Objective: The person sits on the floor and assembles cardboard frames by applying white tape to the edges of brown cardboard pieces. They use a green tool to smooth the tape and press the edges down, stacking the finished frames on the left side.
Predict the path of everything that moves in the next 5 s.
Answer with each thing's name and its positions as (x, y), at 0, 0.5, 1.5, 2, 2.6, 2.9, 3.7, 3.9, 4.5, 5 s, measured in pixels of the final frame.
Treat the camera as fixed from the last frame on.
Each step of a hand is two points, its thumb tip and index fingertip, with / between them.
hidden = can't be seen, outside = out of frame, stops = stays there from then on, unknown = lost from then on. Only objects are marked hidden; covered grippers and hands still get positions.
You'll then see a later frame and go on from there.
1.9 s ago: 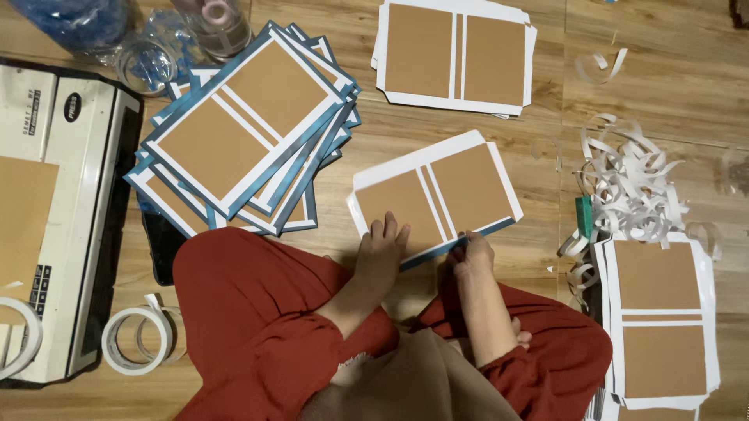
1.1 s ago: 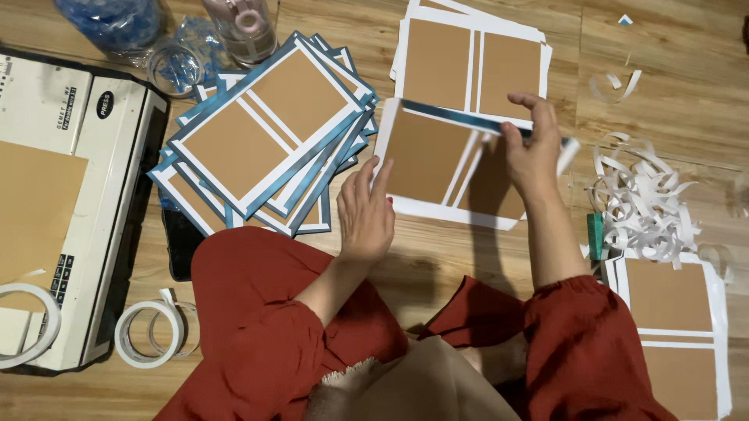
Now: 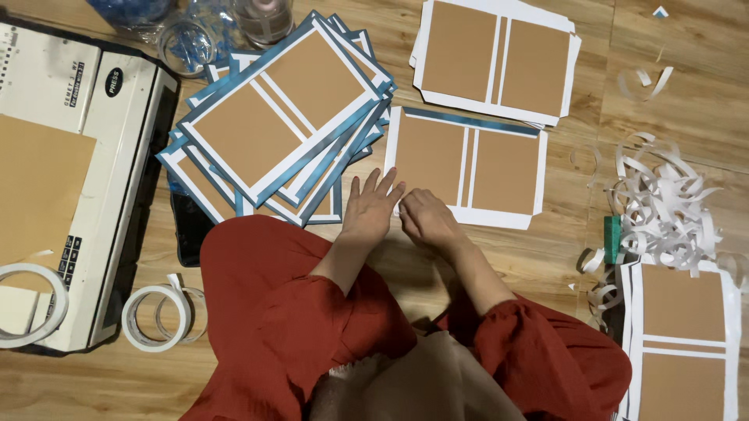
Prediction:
cardboard cover with blue folded edges: (467, 167) (467, 167) (463, 190) (463, 186) stops
green smoothing tool: (612, 239) (612, 239) (612, 239) (612, 239) (612, 239) (612, 239) (610, 226) (609, 223) (444, 224) (409, 220)
left hand: (381, 208)/(401, 188) (401, 226)/(399, 190) (430, 212)/(428, 204) (437, 212)/(425, 216) (448, 225)/(454, 201) (448, 263)/(460, 218) (427, 211)/(438, 178) (395, 212)/(437, 182) (405, 210)/(421, 185) (400, 205)/(418, 186)
right hand: (399, 216)/(406, 210) outside (531, 224)/(551, 233) (458, 238)/(470, 216) (459, 226)/(478, 213) (461, 221)/(467, 199) (589, 216)/(606, 208) (611, 233)/(624, 228) (441, 234)/(451, 229) (411, 237)/(416, 233)

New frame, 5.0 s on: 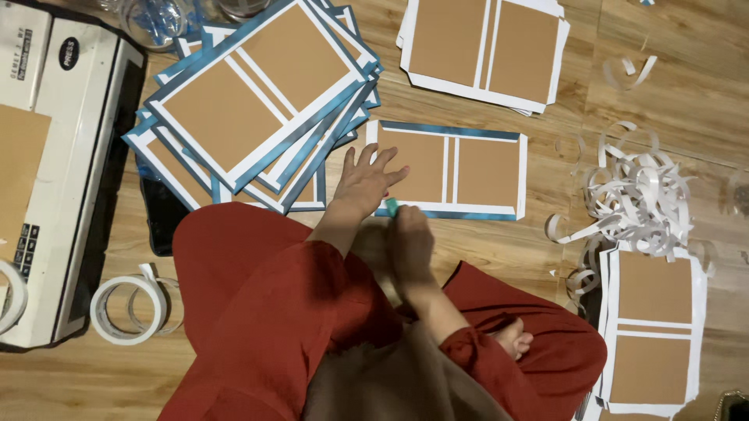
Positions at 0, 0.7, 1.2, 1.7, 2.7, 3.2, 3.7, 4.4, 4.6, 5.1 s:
cardboard cover with blue folded edges: (449, 170) (449, 170) (448, 213) (472, 183) (446, 148) (446, 148) (446, 148) (441, 155) (443, 153) (441, 148)
green smoothing tool: (392, 208) (526, 219) (562, 229) stops
left hand: (383, 192)/(402, 173) (382, 193)/(403, 173) (377, 203)/(405, 199) (408, 174)/(429, 143) (387, 200)/(406, 184) (387, 200)/(406, 183) (381, 197)/(405, 182) (406, 210)/(406, 212) (406, 207)/(404, 214) (424, 207)/(416, 197)
right hand: (395, 225)/(399, 221) (519, 230)/(533, 227) (460, 219)/(481, 180) (509, 189)/(514, 171) (394, 222)/(396, 225) (395, 220)/(399, 219) (597, 204)/(600, 201) (447, 218)/(482, 194) (437, 240)/(449, 203) (438, 222)/(453, 201)

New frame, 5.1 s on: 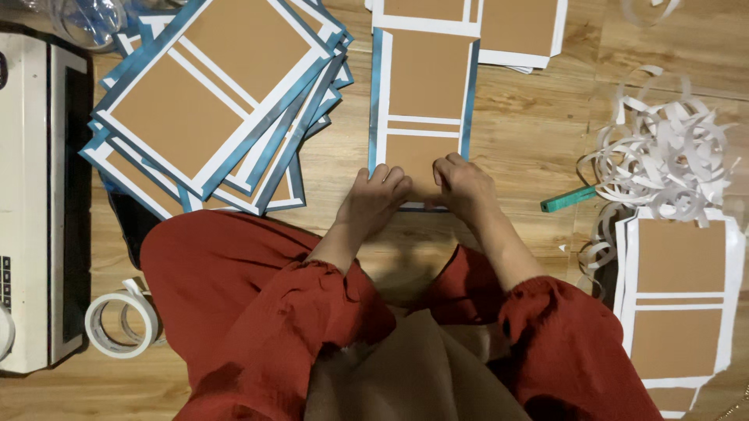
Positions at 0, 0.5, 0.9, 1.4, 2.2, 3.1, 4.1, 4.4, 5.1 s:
cardboard cover with blue folded edges: (424, 125) (421, 130) (429, 127) (428, 127) (428, 127) (425, 122) (444, 112) (418, 122) (413, 118)
left hand: (410, 193)/(400, 183) (405, 197)/(400, 186) (422, 225)/(431, 190) (402, 239)/(398, 202) (375, 196)/(404, 175) (376, 183)/(398, 169) (518, 85)/(609, 50) (381, 188)/(402, 159) (361, 180)/(379, 158)
right hand: (429, 206)/(443, 183) (378, 254)/(413, 214) (417, 233)/(461, 203) (489, 193)/(500, 194) (407, 221)/(401, 209) (519, 186)/(538, 170) (535, 184)/(534, 180) (450, 200)/(455, 195) (374, 212)/(373, 206)

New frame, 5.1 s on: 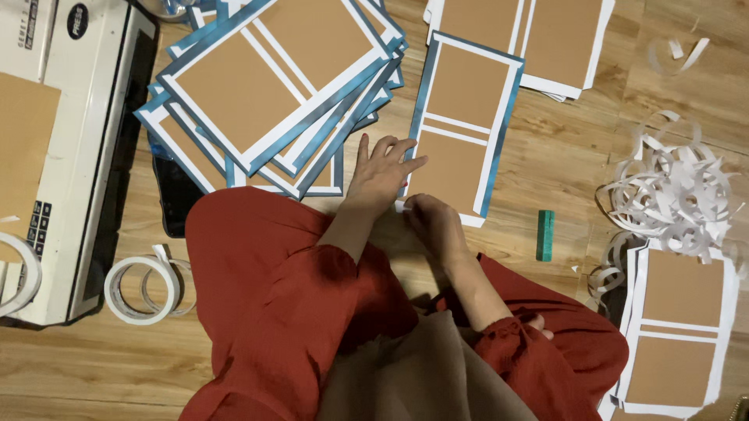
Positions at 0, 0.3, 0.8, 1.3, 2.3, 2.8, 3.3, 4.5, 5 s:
green smoothing tool: (545, 235) (545, 235) (545, 235) (545, 235) (545, 235) (545, 235) (545, 235) (436, 207) (512, 194)
left hand: (401, 180)/(422, 161) (402, 180)/(421, 161) (401, 180)/(420, 163) (399, 182)/(421, 164) (421, 200)/(415, 197) (430, 231)/(436, 193) (434, 201)/(432, 182) (414, 190)/(431, 188) (408, 194)/(431, 186)
right hand: (407, 213)/(408, 207) (399, 212)/(399, 208) (403, 219)/(405, 207) (492, 207)/(495, 201) (473, 202)/(496, 184) (448, 212)/(451, 206) (450, 203)/(461, 193) (431, 219)/(446, 204) (508, 203)/(523, 197)

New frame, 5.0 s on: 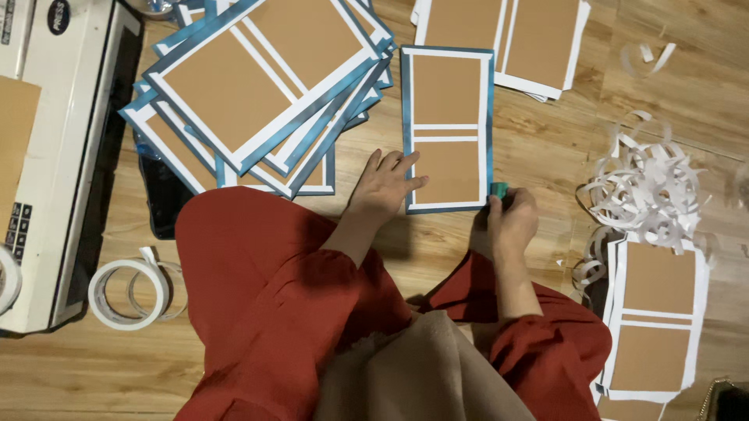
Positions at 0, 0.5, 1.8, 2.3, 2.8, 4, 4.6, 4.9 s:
cardboard cover with blue folded edges: (446, 132) (444, 132) (281, 78) stops
cardboard cover with white flaps: (506, 35) (506, 35) (511, 13) (482, 108) (467, 165) stops
green smoothing tool: (499, 192) (440, 254) (587, 244) stops
long white tape backing strip: hidden hidden hidden hidden (461, 220) (514, 230) hidden hidden
left hand: (399, 193)/(421, 184) (400, 188)/(423, 172) (242, 116)/(225, 81) (377, 162)/(385, 138) (388, 188)/(405, 160) (389, 187)/(403, 160) (391, 186)/(405, 159) (407, 198)/(405, 164)
right hand: (495, 201)/(509, 194) (439, 243)/(443, 233) (449, 65)/(452, 57) (431, 173)/(434, 171) (386, 207)/(391, 205) (556, 222)/(559, 223) (597, 224)/(603, 226) (538, 195)/(538, 213)

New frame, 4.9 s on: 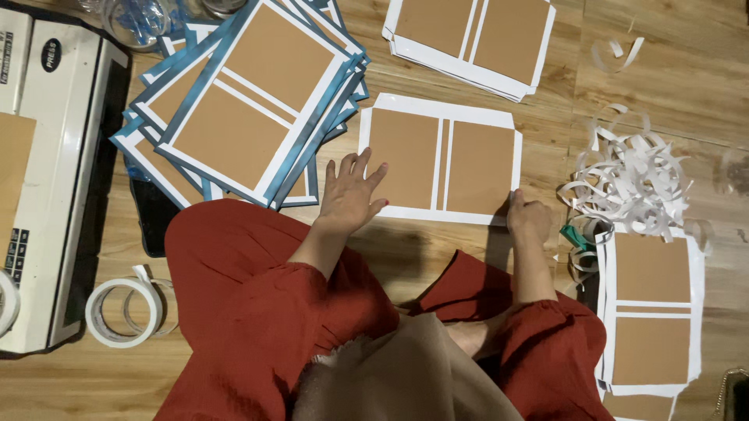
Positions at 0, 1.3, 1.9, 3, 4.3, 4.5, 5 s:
green smoothing tool: (575, 237) (575, 237) (575, 237) (575, 237) (575, 237) (575, 232) (577, 216)
left hand: (386, 202)/(382, 170) (409, 208)/(402, 178) (427, 255)/(439, 210) (455, 214)/(441, 191) (402, 227)/(375, 186) (378, 211)/(374, 182) (370, 203)/(375, 191)
right hand: (520, 193)/(523, 210) (438, 213)/(450, 191) (438, 208)/(448, 191) (463, 207)/(482, 174) (474, 237)/(503, 202) (548, 232)/(568, 206) (576, 216)/(596, 217)

